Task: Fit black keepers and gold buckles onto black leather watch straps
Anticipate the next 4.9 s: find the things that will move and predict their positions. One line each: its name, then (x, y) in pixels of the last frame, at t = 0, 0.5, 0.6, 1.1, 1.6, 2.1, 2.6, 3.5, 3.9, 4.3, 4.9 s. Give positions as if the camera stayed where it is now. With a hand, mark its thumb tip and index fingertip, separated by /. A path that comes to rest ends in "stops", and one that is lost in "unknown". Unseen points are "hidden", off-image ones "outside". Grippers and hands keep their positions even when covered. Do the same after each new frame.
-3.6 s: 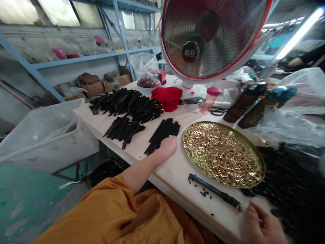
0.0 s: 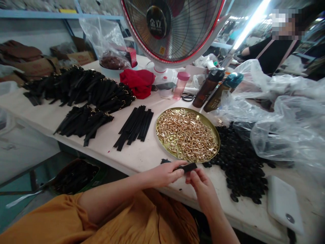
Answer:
black leather watch strap: (181, 169) (175, 165) (174, 165) (170, 168) (178, 164) (180, 164) (179, 179) (179, 178) (180, 180) (184, 183) (180, 175)
gold buckle: hidden (194, 155) (194, 155) (198, 157) (187, 166) (190, 169) (191, 175) (185, 176) (184, 180) (189, 182) hidden
left hand: (185, 172)/(188, 167) (178, 164)/(177, 170) (179, 165)/(179, 170) (181, 164)/(181, 164) (188, 169)/(182, 169) (182, 165)/(181, 170) (181, 183)/(183, 185) (183, 182)/(181, 186) (183, 184)/(181, 187) (189, 185)/(179, 187) (186, 179)/(186, 181)
right hand: (193, 170)/(189, 168) (195, 151)/(195, 154) (196, 152)/(196, 154) (199, 154)/(199, 157) (188, 167)/(187, 166) (192, 170)/(192, 163) (193, 177)/(194, 167) (186, 180)/(186, 177) (188, 183)/(188, 183) (188, 186)/(187, 181) (213, 165)/(211, 163)

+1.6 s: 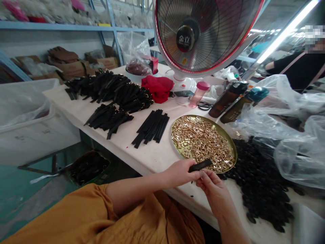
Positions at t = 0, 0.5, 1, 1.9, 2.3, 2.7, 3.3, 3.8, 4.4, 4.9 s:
black leather watch strap: (192, 169) (194, 169) (192, 183) (192, 183) (193, 186) (198, 188) (193, 181) (194, 179) (195, 181) (199, 190)
gold buckle: (201, 172) (204, 176) (205, 182) (198, 182) (197, 186) (203, 188) hidden hidden hidden hidden
black keeper loop: hidden hidden hidden hidden hidden hidden (227, 176) (228, 177) (211, 183) (209, 194)
left hand: (203, 175)/(196, 174) (197, 171)/(194, 176) (195, 187)/(196, 190) (197, 187)/(194, 191) (196, 190)/(194, 192) (203, 191)/(191, 192) (199, 185)/(199, 188) (201, 182)/(199, 185) (201, 185)/(198, 187) (197, 191)/(193, 195)
right hand: (203, 173)/(201, 172) (206, 177)/(206, 170) (207, 184)/(208, 175) (200, 187)/(199, 184) (201, 189)/(200, 190) (202, 192)/(201, 187) (227, 177)/(225, 175) (229, 179)/(227, 177) (215, 185)/(213, 180) (211, 193)/(209, 190)

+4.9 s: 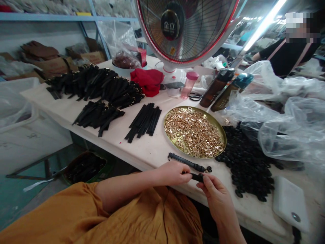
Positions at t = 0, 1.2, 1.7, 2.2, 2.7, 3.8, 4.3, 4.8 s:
black leather watch strap: (192, 176) (193, 177) (192, 177) (195, 174) (186, 174) (190, 178) (192, 186) (191, 182)
gold buckle: hidden hidden (194, 178) (197, 175) hidden (206, 180) (208, 185) (209, 189)
left hand: (190, 177)/(187, 180) (194, 178)/(193, 182) (192, 180)/(198, 172) (194, 175)/(197, 170) (195, 177)/(193, 168) (189, 182)/(189, 183) (191, 188)/(191, 191) (194, 188)/(195, 180)
right hand: (203, 177)/(201, 175) (207, 176)/(206, 177) (204, 176)/(203, 174) (201, 176)/(198, 174) (200, 177)/(196, 173) (196, 177)/(199, 175) (195, 187)/(195, 189) (200, 182)/(200, 183)

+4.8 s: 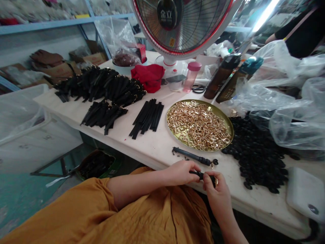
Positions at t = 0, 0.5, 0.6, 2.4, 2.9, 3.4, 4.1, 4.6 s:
black leather watch strap: (197, 174) (199, 180) (198, 180) (200, 161) (191, 162) (189, 161) (186, 159) (186, 159)
black leather watch strap: hidden hidden hidden hidden hidden hidden (171, 130) (191, 169)
gold buckle: (216, 181) (213, 184) (213, 184) hidden hidden hidden (208, 170) (208, 170)
left hand: (199, 180)/(201, 173) (198, 181)/(199, 180) (197, 181)/(198, 180) (202, 169)/(195, 171) (190, 157)/(186, 153) (150, 120)/(146, 119) (171, 136)/(176, 131) (196, 170)/(205, 169)
right hand: (205, 175)/(206, 175) (203, 178)/(203, 181) (202, 178)/(202, 180) (211, 165)/(207, 160) unknown

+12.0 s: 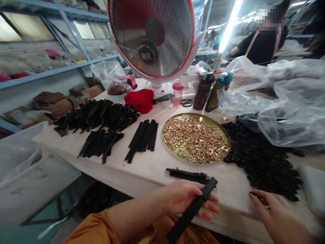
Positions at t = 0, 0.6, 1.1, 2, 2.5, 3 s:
black leather watch strap: (193, 210) (192, 198) (185, 194) (188, 180) (190, 188) (192, 192)
black keeper loop: (206, 193) (205, 187) (200, 179) hidden hidden hidden
black keeper loop: (253, 195) (223, 184) (230, 182) stops
gold buckle: hidden hidden hidden (216, 163) (211, 177) (207, 184)
left hand: (203, 197)/(216, 195) (206, 193)/(216, 192) (201, 188)/(205, 188) (196, 176)/(199, 181) (196, 185)/(201, 191) (199, 195)/(201, 196)
right hand: (250, 197)/(251, 194) (225, 184)/(220, 180) (232, 177)/(236, 170) (216, 162)/(217, 154) (213, 177)/(208, 169) (208, 185)/(208, 180)

